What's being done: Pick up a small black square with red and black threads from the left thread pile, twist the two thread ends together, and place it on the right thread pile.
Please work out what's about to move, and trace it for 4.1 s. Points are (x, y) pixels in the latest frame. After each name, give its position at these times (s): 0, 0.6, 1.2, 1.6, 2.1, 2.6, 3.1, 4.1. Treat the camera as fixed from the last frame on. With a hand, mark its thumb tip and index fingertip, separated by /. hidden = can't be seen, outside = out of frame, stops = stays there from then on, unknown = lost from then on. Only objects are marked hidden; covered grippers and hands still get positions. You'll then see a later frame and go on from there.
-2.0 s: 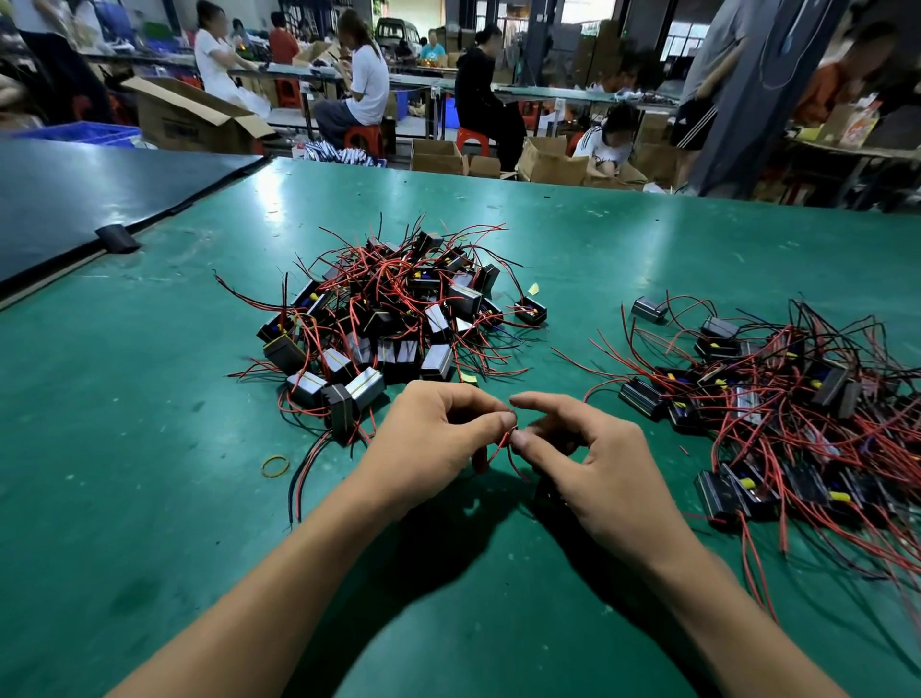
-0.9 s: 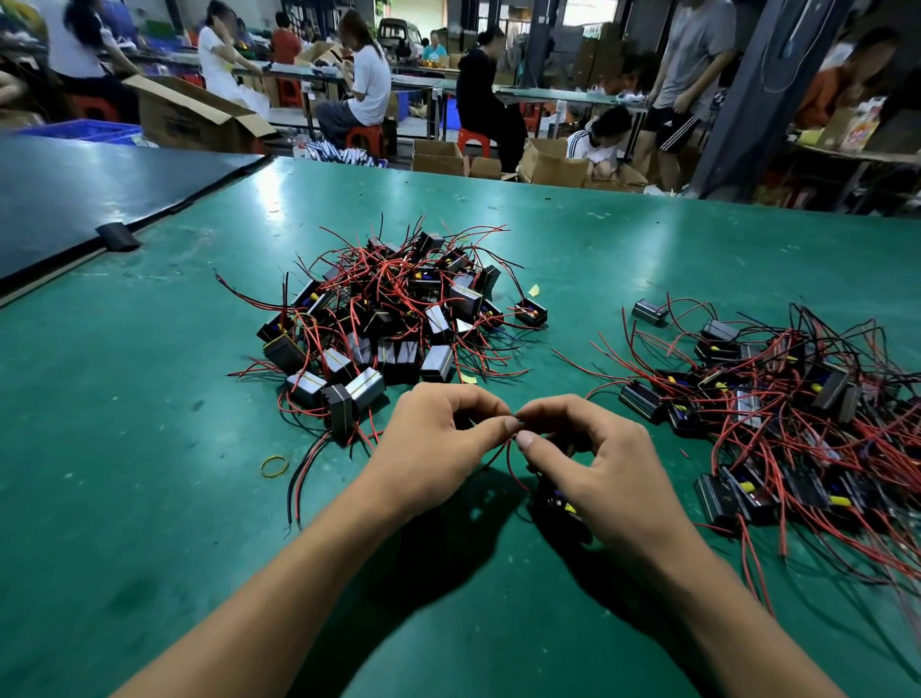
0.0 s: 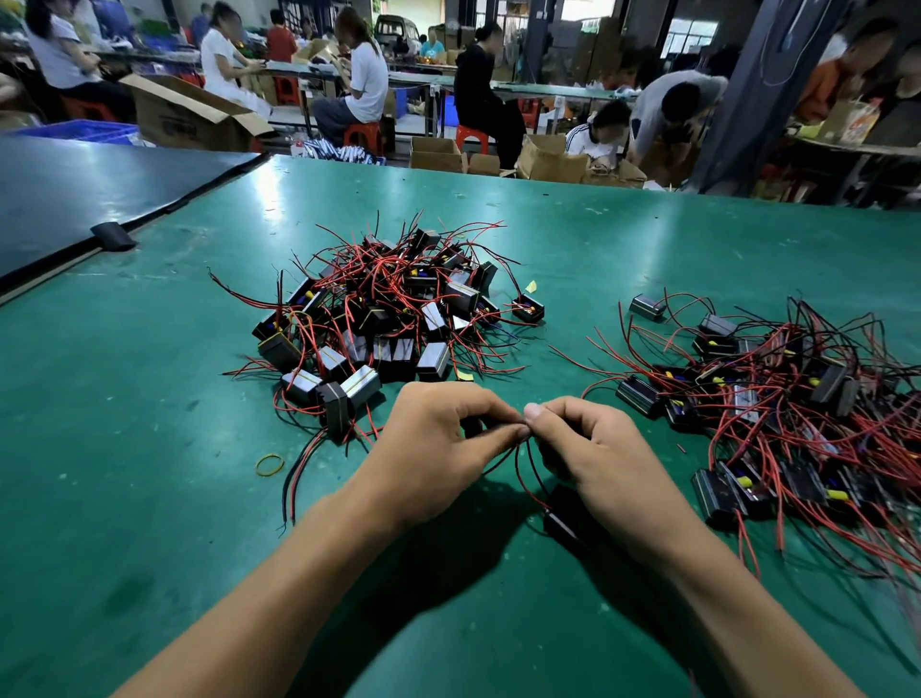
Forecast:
small black module with red and black wires: (571, 522) (568, 522) (575, 521) (563, 513) (567, 518) (584, 526) (586, 517) (516, 395)
left hand: (526, 428)/(522, 429) (516, 424)/(517, 437) (522, 428)/(519, 432) (511, 422)/(510, 431) (509, 428)/(507, 436) (526, 433)/(525, 437) (520, 427)/(521, 432) (488, 430)/(491, 414)
right hand: (526, 406)/(533, 447) (526, 433)/(512, 413) (531, 424)/(535, 439) (526, 435)/(521, 439) (519, 436)/(516, 420) (528, 421)/(531, 444) (528, 433)/(524, 421) (545, 408)/(540, 379)

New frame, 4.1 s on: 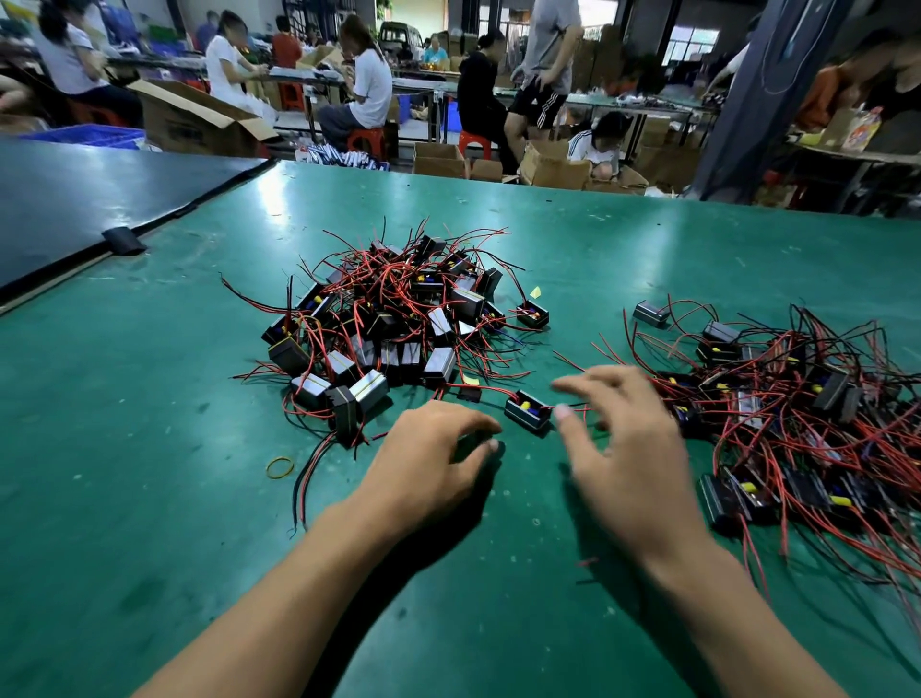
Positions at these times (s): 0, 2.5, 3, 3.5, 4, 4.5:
small black module with red and black wires: (439, 366) (482, 441) (482, 432) (451, 441) (448, 459) (449, 475)
small black module with red and black wires: (370, 391) (358, 379) (505, 337) (545, 464) (565, 473) (558, 467)
left hand: (496, 436)/(499, 421) (487, 448)/(497, 458) (482, 430)/(493, 421) (459, 420)/(455, 420) (464, 422)/(459, 431) (469, 388)/(434, 370)
right hand: (552, 416)/(547, 386) (377, 379)/(376, 361) (507, 364)/(519, 334) (548, 485)/(560, 463) (551, 449)/(573, 447) (528, 406)/(534, 405)

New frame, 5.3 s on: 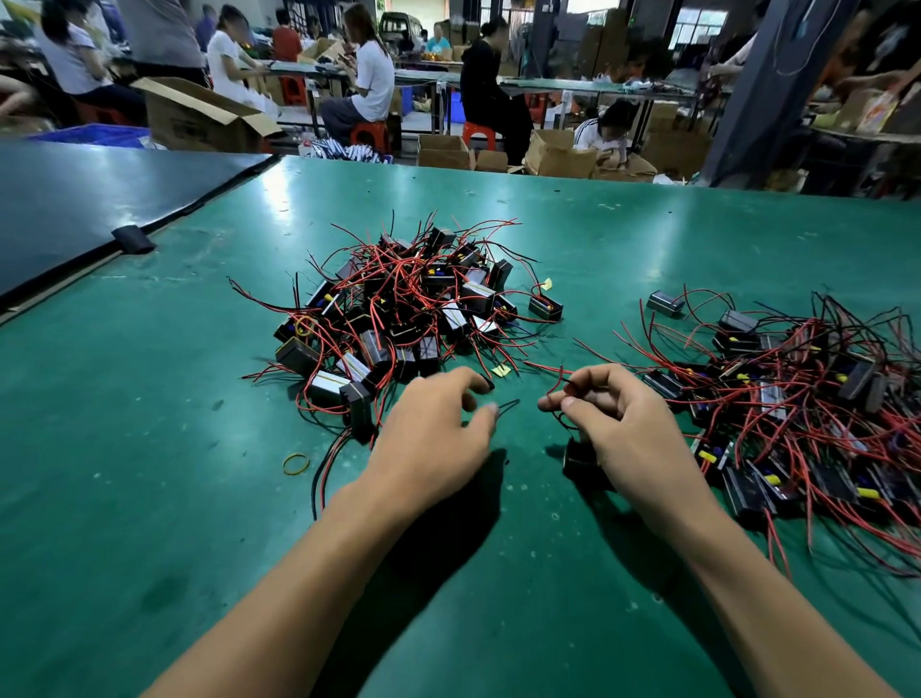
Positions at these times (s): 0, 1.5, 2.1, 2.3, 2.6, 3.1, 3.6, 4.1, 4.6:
left hand: (490, 393)/(486, 379) (508, 388)/(511, 378) (519, 397)/(540, 384) (523, 387)/(536, 382) (524, 389)/(539, 382) (535, 389)/(540, 382) (533, 395)/(534, 390) (529, 399)/(526, 398) (524, 396)/(523, 393)
right hand: (563, 399)/(564, 392) (547, 403)/(550, 409) (553, 390)/(536, 418) (550, 391)/(532, 415) (553, 391)/(534, 423) (550, 393)/(532, 423) (544, 396)/(538, 390) (538, 401)/(543, 408) (564, 382)/(558, 390)

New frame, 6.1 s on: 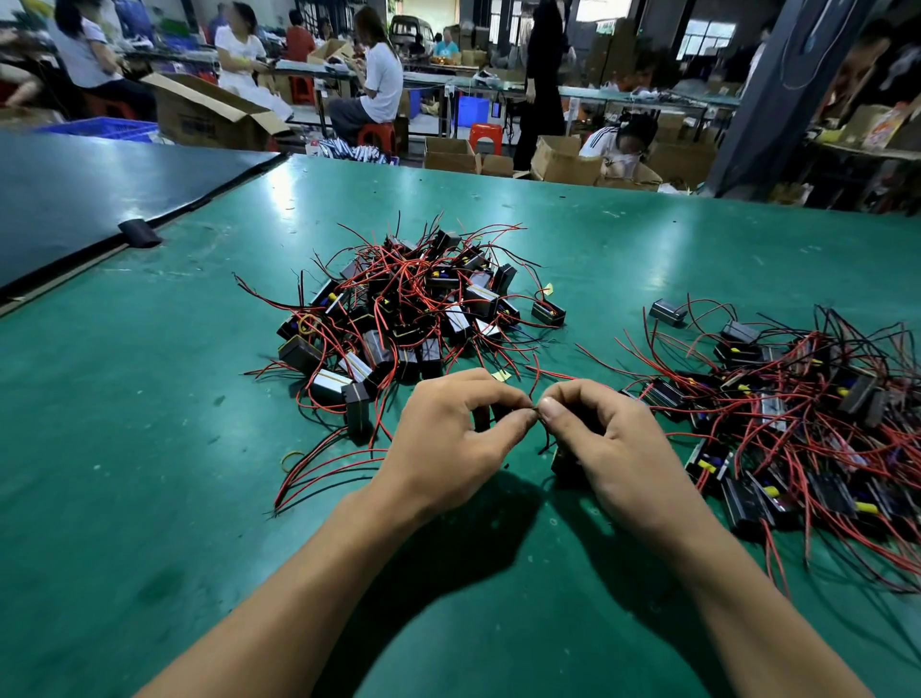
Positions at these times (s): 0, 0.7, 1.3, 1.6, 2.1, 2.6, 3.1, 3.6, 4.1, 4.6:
small black module with red and black wires: (568, 463) (562, 462) (562, 465) (562, 466) (561, 469) (561, 474) (557, 486) stops
left hand: (530, 410)/(531, 409) (522, 393)/(524, 386) (526, 402)/(532, 401) (534, 403)/(538, 409) (529, 415)/(528, 427) (536, 428)/(540, 435) (538, 426)/(542, 435) (527, 413)/(530, 426) (521, 422)/(526, 435) (530, 420)/(535, 431)
right hand: (539, 402)/(537, 418) (541, 403)/(537, 416) (538, 413)/(541, 432) (544, 406)/(541, 412) (544, 415)/(531, 403) (547, 425)/(539, 419) (551, 426)/(549, 420) (542, 418)/(543, 414) (538, 426)/(529, 412) (547, 416)/(552, 436)

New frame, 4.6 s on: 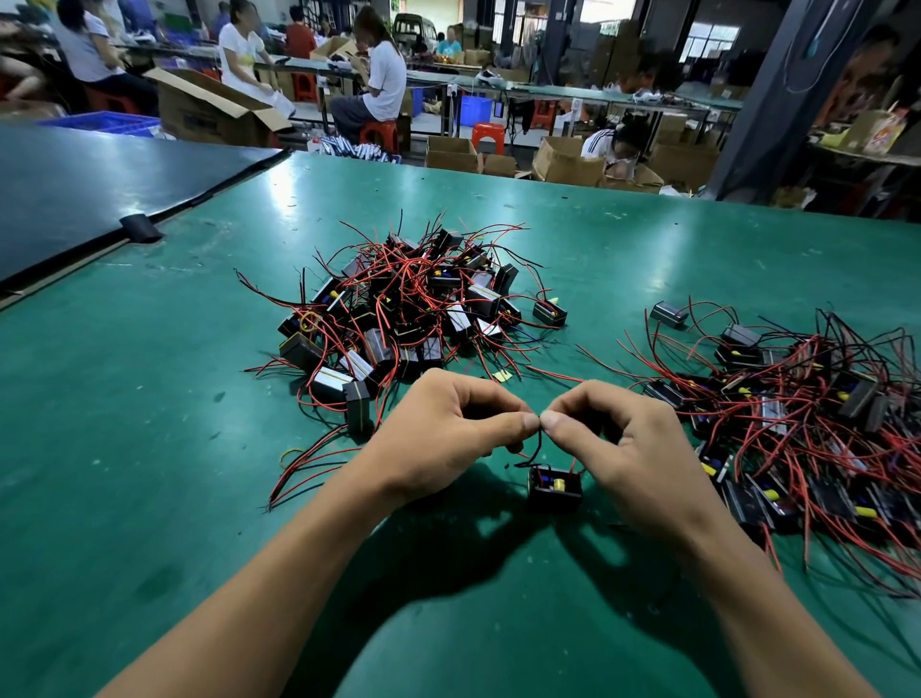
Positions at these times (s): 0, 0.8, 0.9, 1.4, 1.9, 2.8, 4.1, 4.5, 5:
left hand: (530, 421)/(534, 432) (524, 420)/(531, 432) (525, 421)/(533, 429) (534, 426)/(535, 429) (455, 361)/(456, 332) (494, 393)/(509, 388) (493, 380)/(502, 386) (505, 382)/(511, 380) (512, 387)/(514, 388)
right hand: (547, 417)/(552, 438) (540, 417)/(538, 414) (538, 419)/(534, 416) (540, 416)/(543, 435) (551, 410)/(533, 401) (509, 432)/(507, 428) (523, 425)/(519, 426) (523, 422)/(517, 427) (534, 410)/(529, 391)

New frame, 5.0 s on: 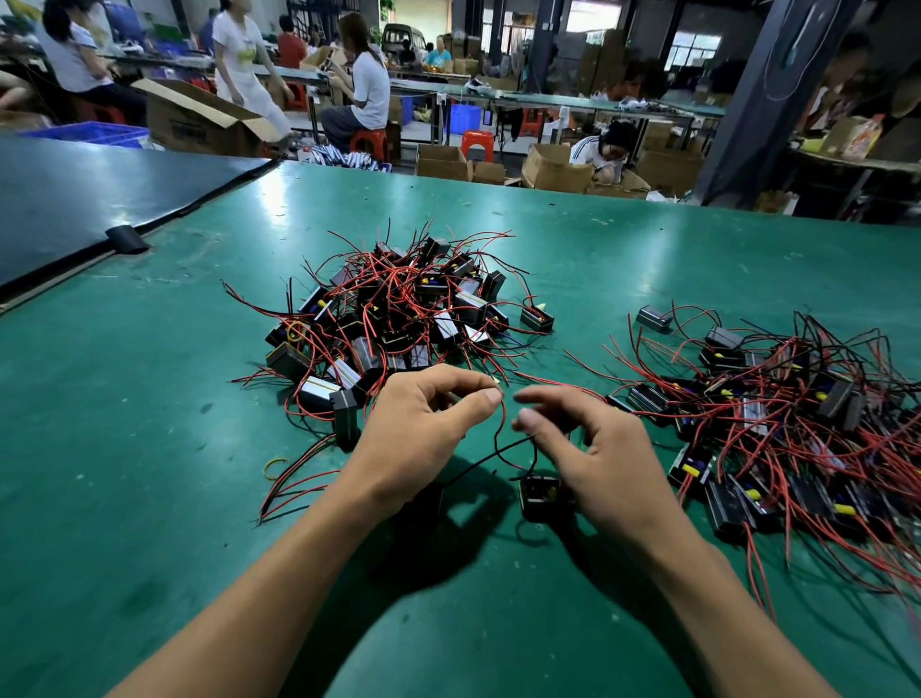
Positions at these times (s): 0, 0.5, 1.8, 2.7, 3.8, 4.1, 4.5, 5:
small black module with red and black wires: (423, 507) (411, 517) hidden (413, 524) (513, 453) hidden hidden hidden
small black module with red and black wires: (545, 498) (547, 498) (548, 499) (548, 498) (564, 474) (532, 465) (565, 445) (599, 424)
left hand: (498, 395)/(500, 396) (506, 424)/(514, 431) (514, 428)/(511, 435) (511, 426)/(518, 428) (503, 431)/(502, 434) (483, 439)/(517, 419) (468, 419)/(485, 409) (465, 418)/(484, 415)
right hand: (520, 417)/(515, 398) (517, 425)/(507, 408) (521, 422)/(520, 445) (523, 421)/(523, 414) (666, 361)/(659, 370) (493, 449)/(490, 439) (555, 427)/(553, 420) (564, 412)/(560, 405)

